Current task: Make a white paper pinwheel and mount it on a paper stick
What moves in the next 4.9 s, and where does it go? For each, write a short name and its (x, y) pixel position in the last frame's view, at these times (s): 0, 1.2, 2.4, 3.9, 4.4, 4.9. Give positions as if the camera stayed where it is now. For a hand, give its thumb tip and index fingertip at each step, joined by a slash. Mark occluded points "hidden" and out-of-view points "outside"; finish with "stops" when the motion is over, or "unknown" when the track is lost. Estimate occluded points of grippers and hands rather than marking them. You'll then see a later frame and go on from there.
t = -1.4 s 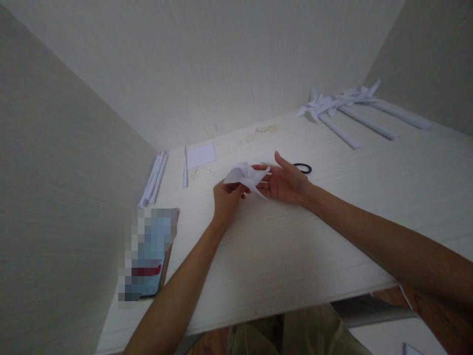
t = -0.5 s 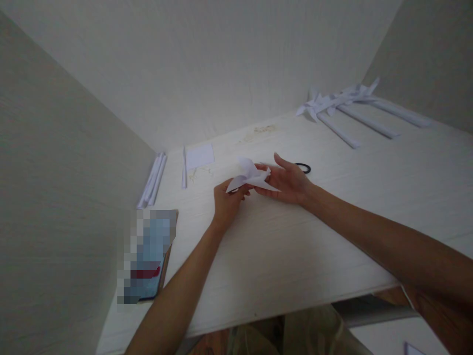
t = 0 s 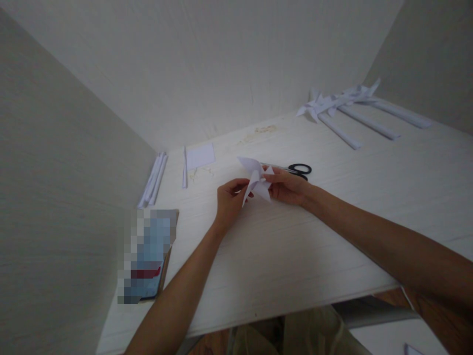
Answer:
white paper pinwheel head: (256, 179) (261, 178) (260, 176) (257, 175) (270, 163) (274, 163)
rolled white paper stick: (185, 169) (185, 169) (185, 169) (179, 167) (216, 176) (248, 225)
left hand: (253, 185)/(255, 185) (252, 183)/(253, 184) (252, 185)/(253, 190) (184, 154)/(180, 155) (222, 155)/(220, 134) (246, 178)/(253, 171)
right hand: (262, 177)/(257, 170) (261, 180)/(261, 170) (262, 177)/(259, 171) (257, 176)/(255, 169) (270, 166)/(270, 159) (271, 164)/(272, 162)

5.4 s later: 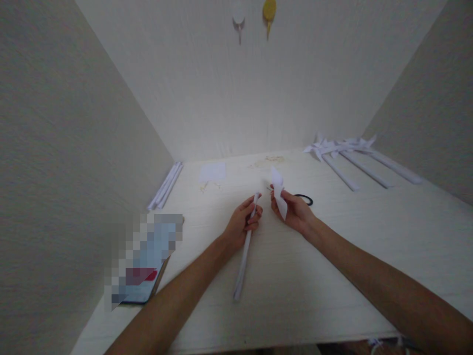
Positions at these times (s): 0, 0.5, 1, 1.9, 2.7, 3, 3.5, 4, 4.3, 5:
white paper pinwheel head: (279, 190) (277, 191) (276, 191) (268, 191) stops
left hand: (259, 204)/(262, 197) (264, 207)/(266, 197) (264, 206)/(267, 196) (265, 204)/(268, 205) (267, 206)/(269, 210) (266, 205)/(268, 209) (266, 206)/(267, 206) (267, 208)/(268, 209) stops
right hand: (277, 192)/(279, 188) (275, 194)/(276, 187) (274, 193)/(276, 187) (274, 192)/(268, 192) stops

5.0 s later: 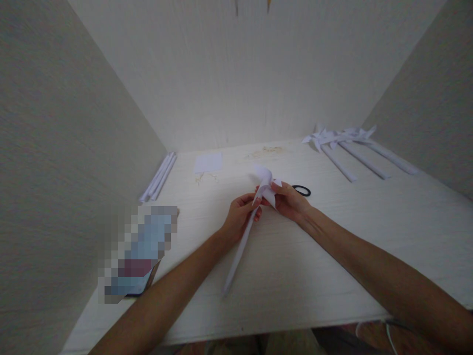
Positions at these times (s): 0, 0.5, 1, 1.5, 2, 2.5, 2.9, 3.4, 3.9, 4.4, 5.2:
white paper pinwheel head: (265, 183) (265, 183) (272, 181) (249, 175) (215, 176) (211, 173) (212, 171) (214, 172) (214, 170) (213, 170) (302, 124)
rolled white paper stick: (243, 243) (248, 246) (264, 247) (272, 234) (262, 204) (255, 202) (254, 197) (255, 196) (254, 196) (254, 195) (333, 156)
left hand: (265, 199)/(265, 202) (267, 202)/(266, 200) (274, 207)/(274, 209) (263, 197)/(262, 201) (239, 185)/(240, 186) (235, 184)/(236, 185) (234, 184)/(237, 186) (212, 178)/(230, 183) (221, 179)/(229, 181) (220, 179)/(232, 180) (234, 183)/(237, 180)
right hand: (271, 184)/(267, 185) (271, 182)/(268, 185) (276, 178)/(269, 185) (289, 166)/(274, 175) (259, 198)/(261, 194) (254, 208)/(258, 202) (258, 202)/(258, 203) (262, 201)/(261, 201) (260, 201)/(260, 201) (262, 201)/(261, 201) (343, 167)/(342, 167)

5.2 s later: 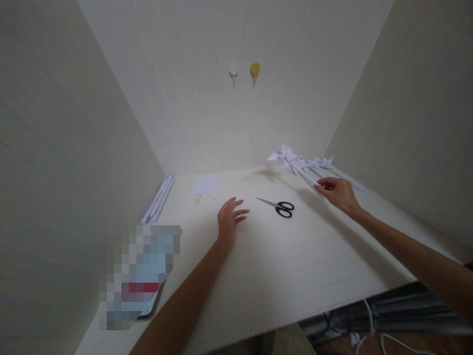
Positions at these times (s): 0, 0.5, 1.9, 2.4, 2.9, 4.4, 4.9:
white paper pinwheel head: (283, 156) (336, 169) (338, 175) (338, 175) (338, 175) (333, 175) (333, 175)
rolled white paper stick: (307, 178) (356, 188) (358, 189) (357, 188) (358, 188) (350, 184) (350, 184)
left hand: (235, 201)/(236, 199) (239, 202)/(239, 199) (242, 203)/(242, 200) (243, 205)/(243, 202) (245, 207)/(246, 204) (206, 179)/(208, 174) (212, 187)/(211, 190)
right hand: (315, 186)/(315, 186) (360, 196)/(362, 195) (366, 198)/(367, 198) (367, 197)/(367, 198) (366, 194)/(370, 197) (229, 182)/(226, 181) (224, 186)/(219, 179)

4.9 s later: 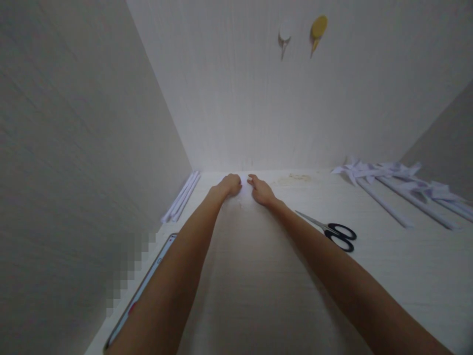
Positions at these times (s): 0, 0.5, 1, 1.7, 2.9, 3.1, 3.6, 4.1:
left hand: (241, 187)/(239, 189) (240, 183)/(240, 187) (236, 185)/(241, 187) (236, 185)/(240, 188) (236, 185)/(240, 186) (237, 184)/(240, 185) (239, 189)/(243, 186) (231, 191)/(242, 186)
right hand: (255, 187)/(249, 177) (252, 187)/(248, 174) (250, 189)/(244, 185) (250, 192)/(244, 190) (247, 190)/(241, 182) (247, 190)/(241, 182) (246, 190)/(239, 178) (249, 189)/(242, 173)

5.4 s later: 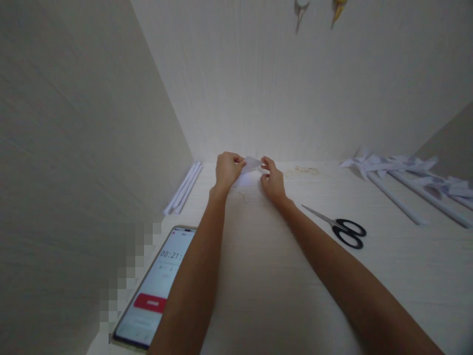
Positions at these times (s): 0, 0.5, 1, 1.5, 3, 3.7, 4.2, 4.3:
white square paper sheet: (251, 165) (261, 159) (274, 209) (316, 274) (319, 270) (307, 258) stops
right hand: (266, 177)/(263, 157) (272, 164)/(264, 162) (300, 228)/(292, 217) (343, 271)/(330, 279) (345, 267)/(319, 254) (349, 276)/(321, 258) (345, 279)/(314, 269) (345, 280)/(314, 270)

